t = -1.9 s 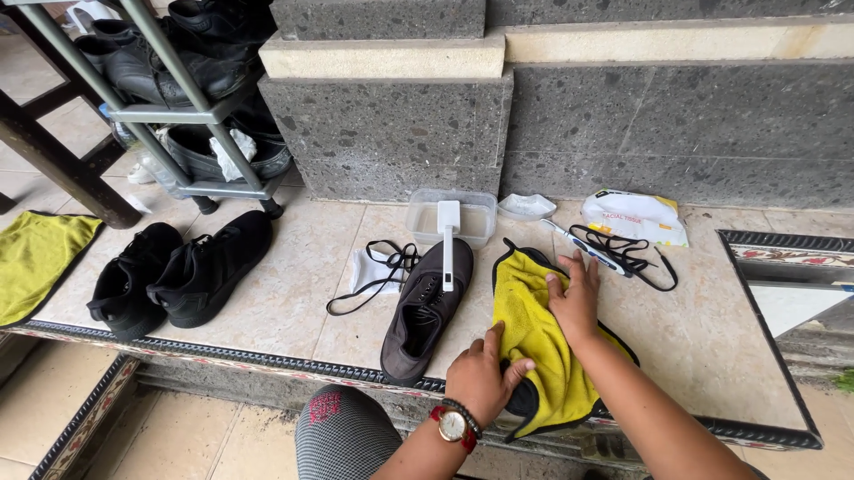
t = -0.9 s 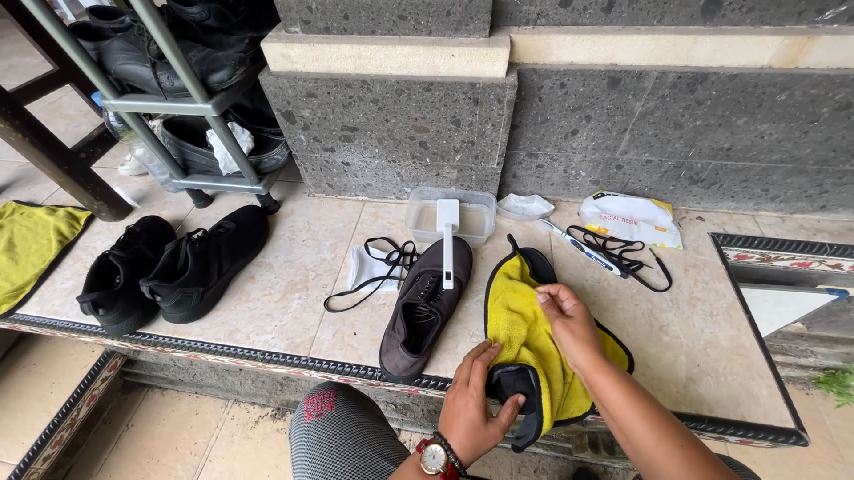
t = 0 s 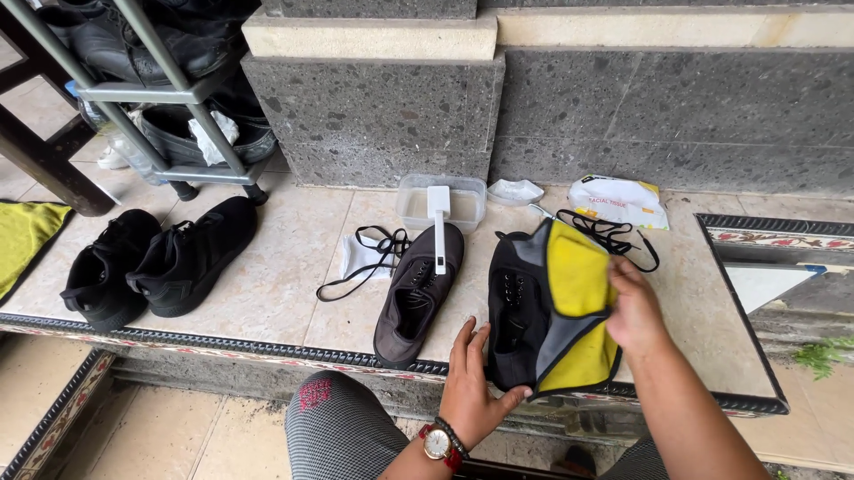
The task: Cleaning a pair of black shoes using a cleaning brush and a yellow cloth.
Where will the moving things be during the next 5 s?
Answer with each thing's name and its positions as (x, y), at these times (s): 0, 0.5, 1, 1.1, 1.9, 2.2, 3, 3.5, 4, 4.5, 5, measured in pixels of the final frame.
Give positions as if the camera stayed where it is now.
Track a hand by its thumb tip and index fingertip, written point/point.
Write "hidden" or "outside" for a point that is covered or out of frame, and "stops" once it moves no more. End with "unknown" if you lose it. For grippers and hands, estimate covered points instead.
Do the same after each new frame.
yellow cloth with dark trim: (574, 304) (598, 315) (620, 300) stops
black canvas shoe: (515, 315) (521, 313) (520, 309) (521, 308) (525, 306) (523, 307) (528, 270) (528, 268) (525, 267) (513, 270) (513, 270)
faded gray-black canvas shoe: (418, 295) (418, 295) (418, 295) (418, 295) (418, 295) (418, 295) (418, 295) (418, 295) (424, 293) (449, 297) (452, 296)
left hand: (530, 388)/(487, 327) (500, 320)/(509, 289) (493, 295)/(499, 286) (491, 295)/(498, 285) (524, 296)/(524, 286) (519, 264)/(511, 263) (523, 231)/(515, 229) (515, 282)/(513, 269) (407, 306)/(394, 287) (429, 307)/(421, 287) (435, 310)/(429, 282)
right hand: (604, 272)/(605, 263) (621, 283)/(628, 259) (515, 321)/(530, 289) (519, 315)/(529, 297) (550, 284)/(553, 285) (535, 300)/(541, 292) (533, 336)/(543, 337) (548, 312)/(552, 304) (550, 306)/(558, 295) (566, 307)/(572, 296) (586, 287)/(588, 275)

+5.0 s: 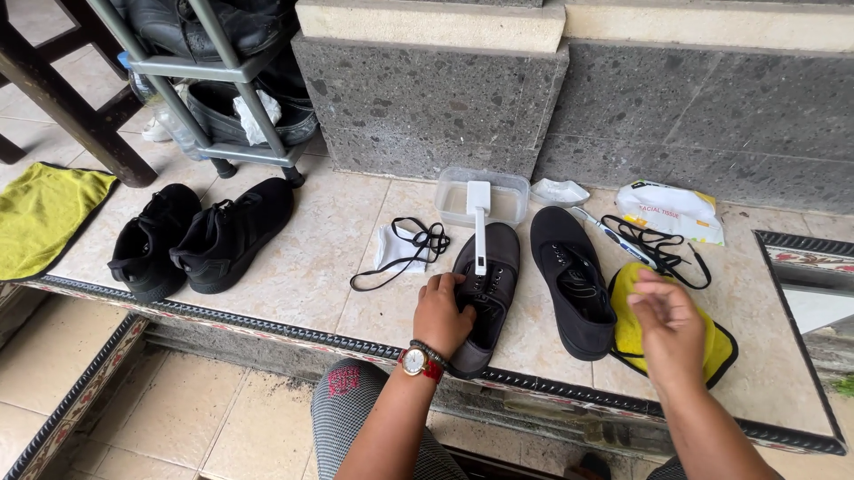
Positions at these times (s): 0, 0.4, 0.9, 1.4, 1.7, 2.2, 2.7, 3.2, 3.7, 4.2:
white cleaning brush: (479, 220) (479, 220) (479, 219) (502, 191) (500, 205) (502, 179) (503, 183) (506, 179) (523, 163) (515, 182)
right hand: (631, 301)/(635, 289) (501, 302)/(508, 274) (482, 248)/(503, 232) (511, 210)/(516, 191) (511, 220)/(510, 201) (510, 198)/(513, 180) (517, 209)/(514, 192) (520, 206)/(520, 187) (532, 198)/(538, 176) (524, 215)/(528, 197)

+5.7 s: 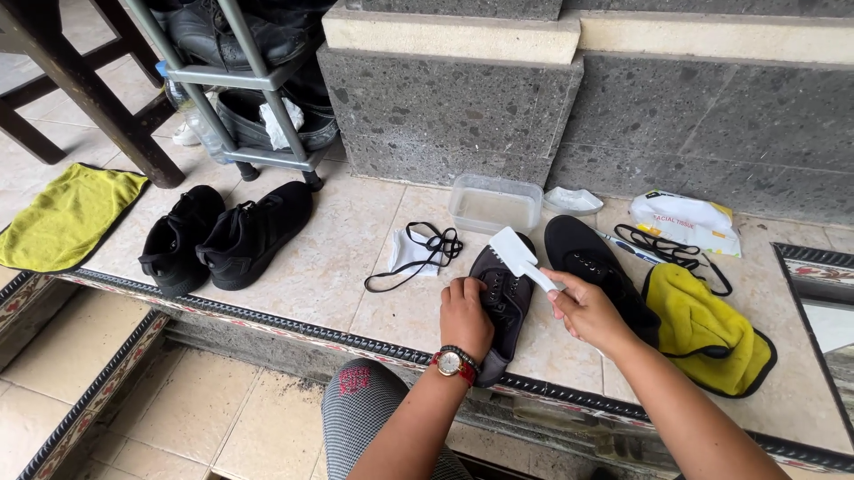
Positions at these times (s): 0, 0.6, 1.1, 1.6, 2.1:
white cleaning brush: (531, 272) (523, 265) (527, 250) (531, 215) (517, 207)
right hand: (553, 295)/(544, 274) (544, 284)/(535, 266) (546, 272)/(539, 252) (537, 229)/(537, 208) (528, 211)/(525, 201)

